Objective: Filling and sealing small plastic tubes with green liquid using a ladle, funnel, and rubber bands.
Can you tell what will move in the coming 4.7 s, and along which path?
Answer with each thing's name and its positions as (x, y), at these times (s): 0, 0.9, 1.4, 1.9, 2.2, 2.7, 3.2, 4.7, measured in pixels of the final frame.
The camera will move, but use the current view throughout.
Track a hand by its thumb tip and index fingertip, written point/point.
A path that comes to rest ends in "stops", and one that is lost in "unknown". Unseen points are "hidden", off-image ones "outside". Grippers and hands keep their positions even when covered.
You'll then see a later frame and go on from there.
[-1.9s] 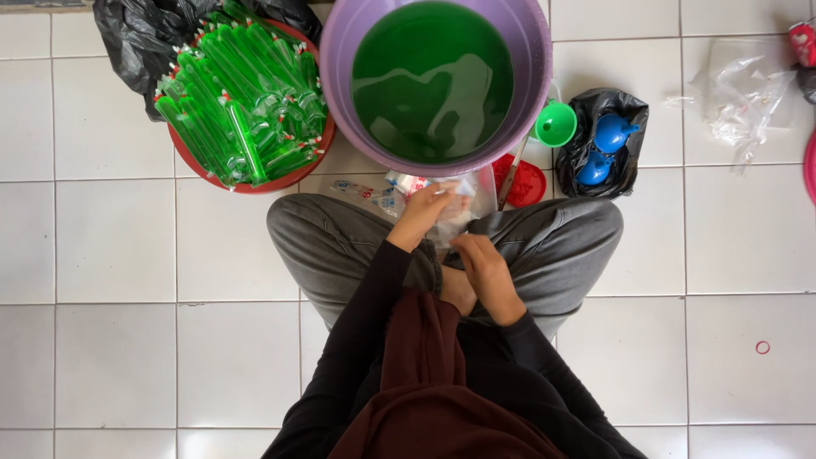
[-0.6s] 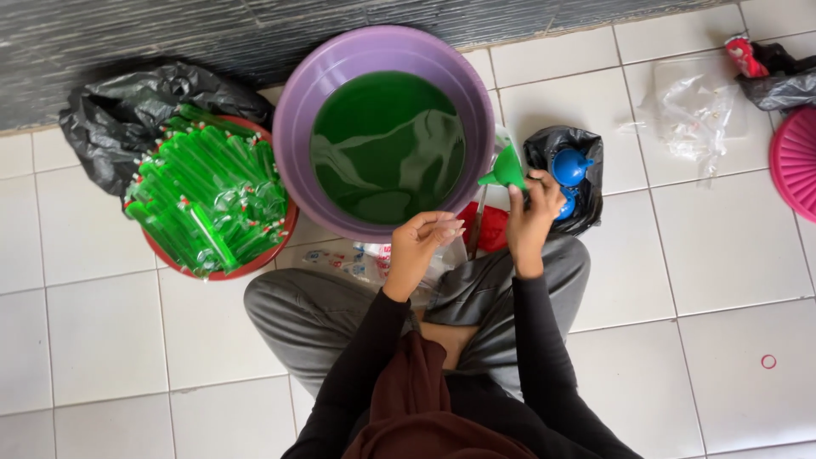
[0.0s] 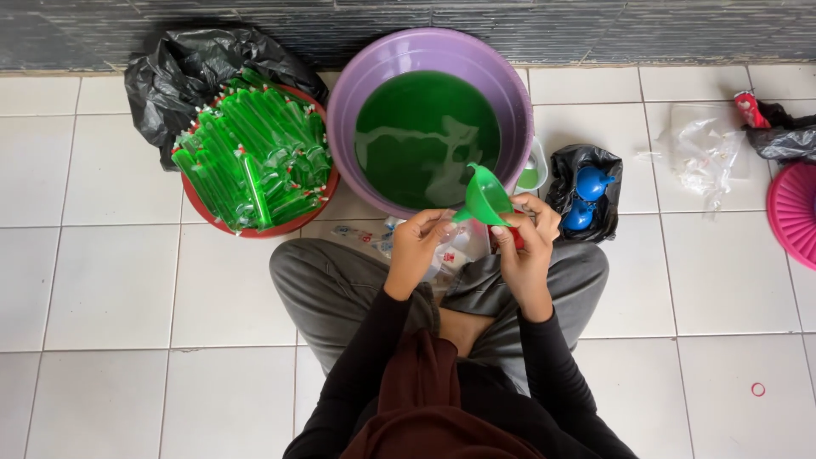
green plastic funnel: (485, 199) (499, 211) (482, 193) (454, 222) (412, 250) (389, 231) (416, 183) (428, 152)
metal ladle: (520, 199) (520, 199) (520, 193) (530, 134) (488, 122) (465, 164) (465, 155) (516, 178)
clear plastic tube sleeve: (446, 232) (471, 240) (469, 231) (443, 261) (407, 286) (390, 278) (412, 228) (419, 211)
left hand: (452, 222)/(450, 211) (484, 239)/(487, 194) (478, 224)/(460, 187) (447, 243)/(441, 215) (413, 268)/(403, 237) (396, 248)/(382, 216) (424, 200)/(404, 161) (430, 174)/(413, 139)
right hand: (497, 221)/(499, 220) (491, 239)/(491, 231) (509, 214)/(514, 217) (507, 187)/(522, 175) (479, 151)/(491, 145) (479, 172)/(473, 177) (495, 165)/(491, 177) (500, 243)/(505, 224)

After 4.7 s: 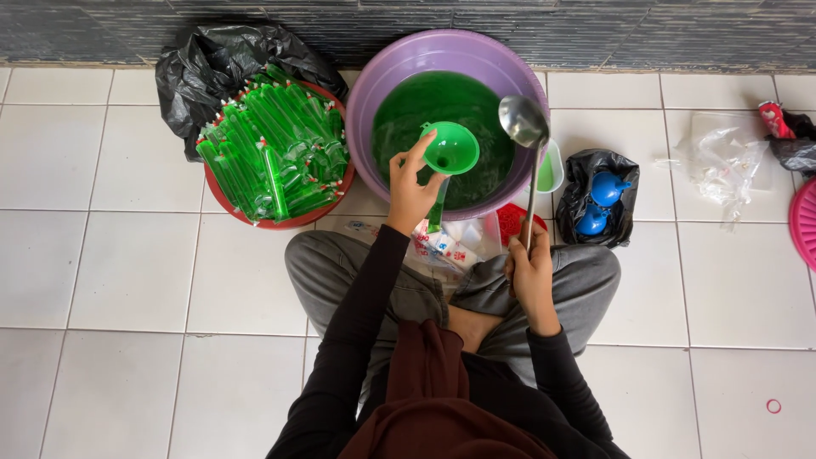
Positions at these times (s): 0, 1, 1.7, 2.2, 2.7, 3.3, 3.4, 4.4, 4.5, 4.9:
green plastic funnel: (447, 149) (434, 161) (422, 144) (436, 148) (435, 154) (426, 160) (430, 158) (474, 158) (489, 163) (506, 199)
metal ladle: (533, 179) (493, 176) (480, 157) (503, 178) (479, 192) (496, 155) (485, 156) (502, 192) (538, 178) (529, 211)
clear plastic tube sleeve: (436, 208) (429, 215) (421, 209) (431, 204) (436, 209) (421, 214) (420, 223) (457, 211) (474, 212) hidden
left hand: (448, 172)/(433, 136) (443, 183)/(419, 145) (435, 168)/(404, 131) (449, 171)/(416, 124) (446, 175)/(416, 133) (433, 177)/(409, 145) (438, 175)/(413, 141) (483, 186)/(462, 138) (495, 188)/(477, 143) (498, 206)/(494, 179)
right hand: (515, 243)/(521, 224) (503, 194)/(494, 196) (513, 221)/(489, 200) (510, 218)/(500, 207) (486, 203)/(478, 208) (521, 198)/(496, 189) (519, 206)/(490, 194) (503, 227)/(510, 214) (530, 222)/(541, 209) (545, 221)/(532, 221)

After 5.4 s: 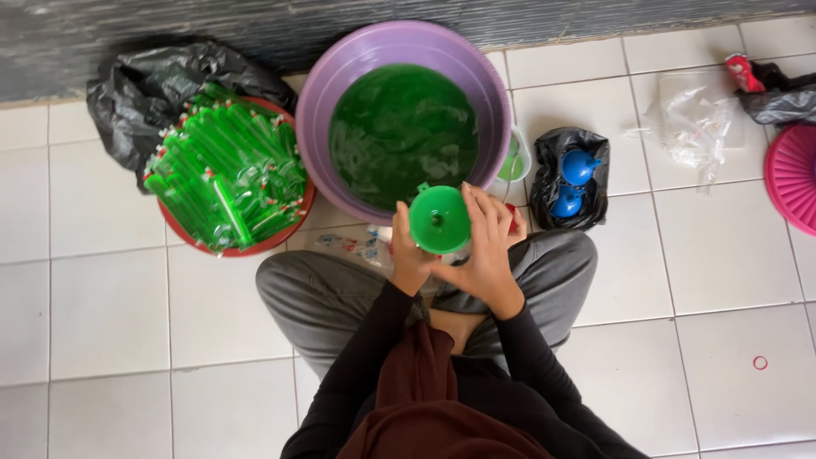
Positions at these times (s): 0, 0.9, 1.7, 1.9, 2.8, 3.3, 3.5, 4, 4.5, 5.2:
green plastic funnel: (440, 219) (531, 157) stops
clear plastic tube sleeve: hidden (424, 232) (413, 222) (409, 218) (459, 244) (468, 238) (465, 244) (442, 267) (426, 259) (491, 331)
red rubber band: hidden hidden hidden hidden hidden hidden (512, 219) (461, 245) (467, 220) hidden
left hand: (442, 244)/(396, 204) (440, 226)/(416, 190) (431, 203)/(408, 166) (420, 214)/(425, 187) (472, 238)/(461, 243) (478, 240)/(469, 246) (474, 243)/(468, 245) (456, 257)/(452, 261) (436, 237)/(434, 234) (503, 280)/(484, 285)
right hand: (419, 266)/(466, 186) (508, 166)/(558, 151) (421, 199)/(422, 195) (412, 202)/(412, 198) (513, 224)/(510, 217) (512, 226)/(514, 223) (515, 220)/(516, 218) (464, 237)/(470, 238) (523, 216)/(530, 217) (560, 226)/(549, 243)

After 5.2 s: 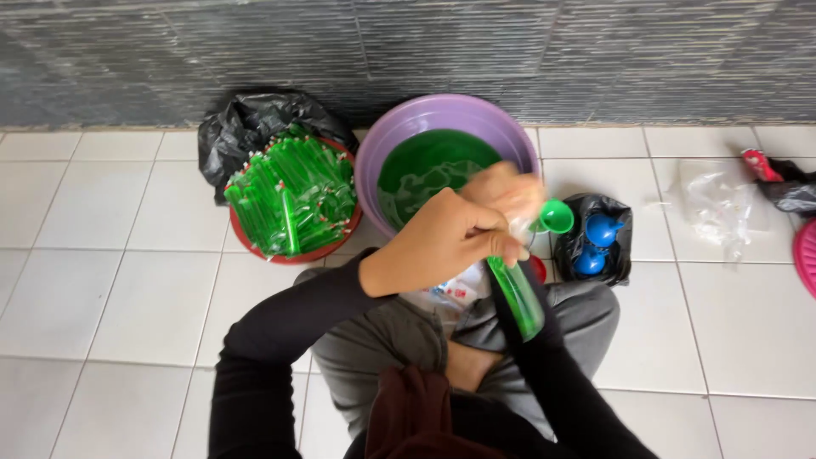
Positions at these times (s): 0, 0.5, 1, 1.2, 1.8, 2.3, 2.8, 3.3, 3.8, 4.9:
clear plastic tube sleeve: (515, 291) (587, 258) (572, 278) (505, 287) (480, 257) (434, 268) (439, 256) (446, 260) (446, 256) (442, 239)
red rubber band: hidden hidden hidden (512, 222) (473, 238) (451, 247) (454, 241) (454, 251) hidden (450, 241)
left hand: (528, 244)/(512, 251) (570, 237)/(548, 247) (553, 238)/(545, 256) (507, 210)/(504, 226) (487, 237)/(479, 239) (433, 223)/(442, 228) (438, 236)/(437, 239) (453, 234)/(451, 238) (445, 244)/(447, 245) (443, 236)/(453, 239)
right hand: (578, 222)/(570, 242) (542, 249)/(517, 259) (482, 279)/(461, 287) (544, 221)/(531, 243) (460, 250)/(465, 242) (481, 253)/(467, 269) (482, 249)/(469, 234) (460, 258)/(455, 241) (451, 257)/(455, 257) (459, 228)/(472, 205)

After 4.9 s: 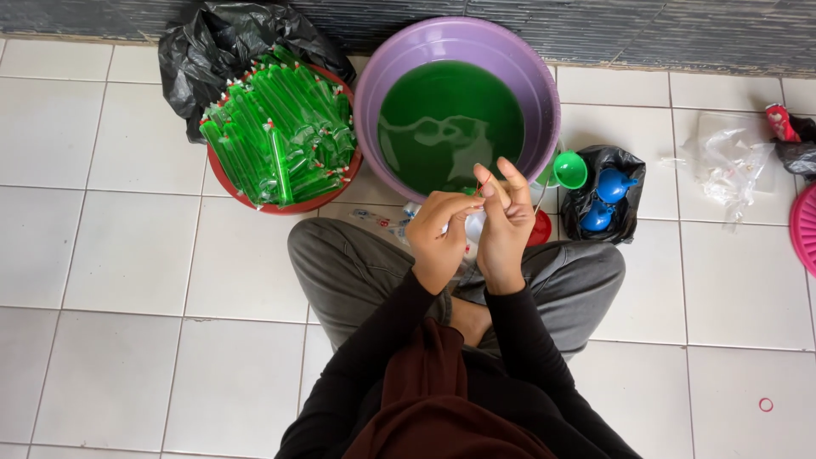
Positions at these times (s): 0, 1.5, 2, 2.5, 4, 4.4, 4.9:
clear plastic tube sleeve: (471, 200) (417, 213) (308, 101) (266, 97) hidden hidden hidden
sealed tube of green liquid: (279, 163) (279, 163) (277, 154) (229, 153) hidden hidden hidden
left hand: (471, 196)/(484, 201) (402, 194)/(386, 176) (295, 176)/(272, 169) (243, 163)/(228, 160) (399, 202)/(396, 189) (488, 235)/(494, 223) (466, 233)/(467, 221)
right hand: (486, 186)/(502, 159) (414, 237)/(410, 215) (306, 148)/(324, 126) (265, 124)/(264, 97) (544, 243)/(549, 232) (543, 233)/(539, 225) (485, 227)/(487, 224)

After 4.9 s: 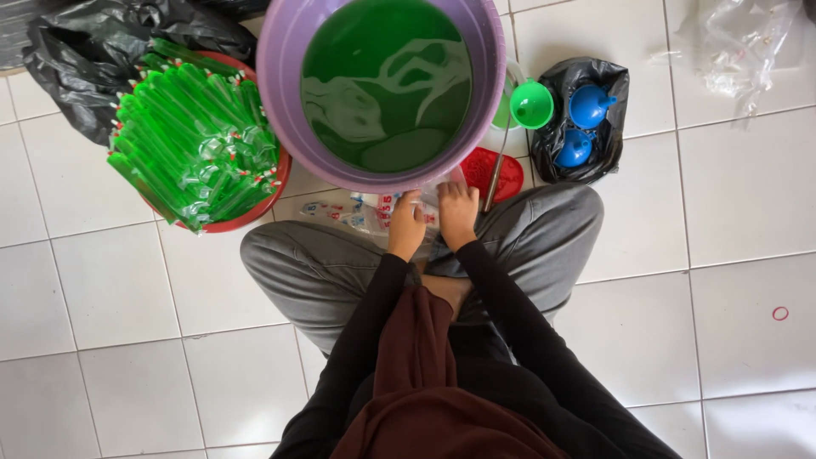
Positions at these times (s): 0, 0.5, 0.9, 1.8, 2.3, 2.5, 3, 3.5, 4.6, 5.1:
green plastic funnel: (530, 105) (530, 105) (530, 105) (532, 105) (448, 167) (404, 187) (380, 202) (417, 196) (352, 189) (378, 201)
clear plastic tube sleeve: (430, 204) (417, 229) (402, 237) (441, 189) (407, 212) (387, 232) (373, 244) (407, 232) (387, 223) (393, 246)
left hand: (419, 206)/(418, 192) (410, 200)/(428, 195) (403, 200)/(416, 190) (456, 187)/(456, 162) (417, 208)/(414, 185) (396, 221)/(391, 198) (381, 221)/(338, 185) (413, 216)/(396, 180) (380, 208)/(334, 181) (394, 228)/(349, 190)
right hand: (441, 192)/(442, 189) (431, 250)/(419, 244) (424, 278)/(413, 271) (523, 127)/(531, 123) (454, 197)/(461, 191) (419, 216)/(419, 213) (389, 232)/(389, 229) (460, 196)/(455, 180) (404, 216)/(410, 203) (403, 217)/(407, 214)

